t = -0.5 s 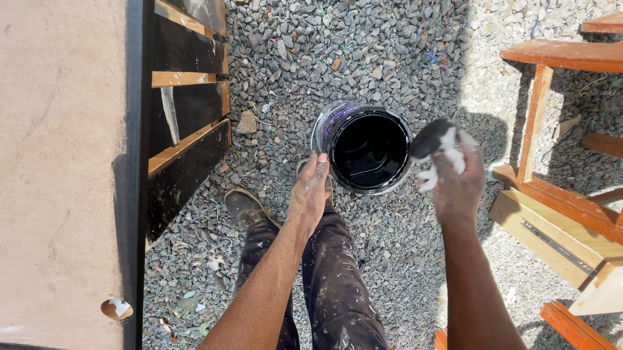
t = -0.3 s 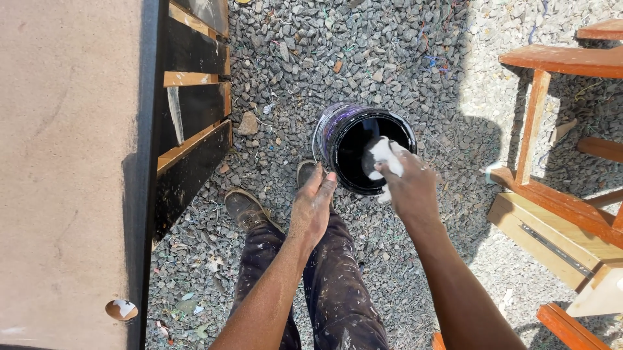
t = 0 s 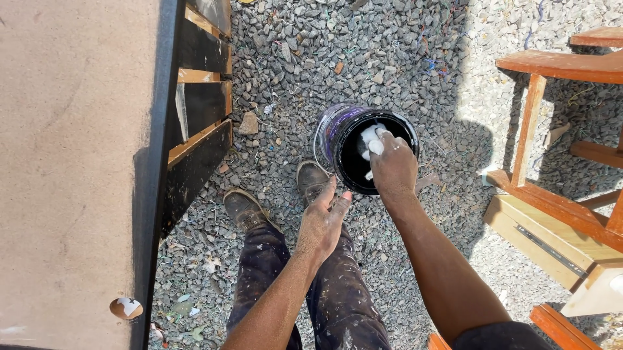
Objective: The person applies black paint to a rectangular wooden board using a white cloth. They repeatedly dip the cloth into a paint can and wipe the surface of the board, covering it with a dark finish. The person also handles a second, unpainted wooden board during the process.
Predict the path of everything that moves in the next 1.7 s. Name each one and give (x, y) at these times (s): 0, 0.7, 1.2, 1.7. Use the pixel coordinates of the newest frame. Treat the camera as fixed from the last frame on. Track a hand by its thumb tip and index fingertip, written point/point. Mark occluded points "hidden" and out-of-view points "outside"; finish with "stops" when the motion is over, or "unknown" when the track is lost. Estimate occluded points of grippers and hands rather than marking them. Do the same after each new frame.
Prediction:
white cloth stained with black paint: (373, 144) (374, 155) (371, 163) (361, 147)
left hand: (349, 191)/(333, 180) (340, 196)/(331, 182) (342, 204)/(334, 181) (336, 229)/(343, 209)
right hand: (373, 150)/(380, 138) (372, 154)/(378, 142) (369, 163)/(364, 158) (356, 147)/(359, 146)

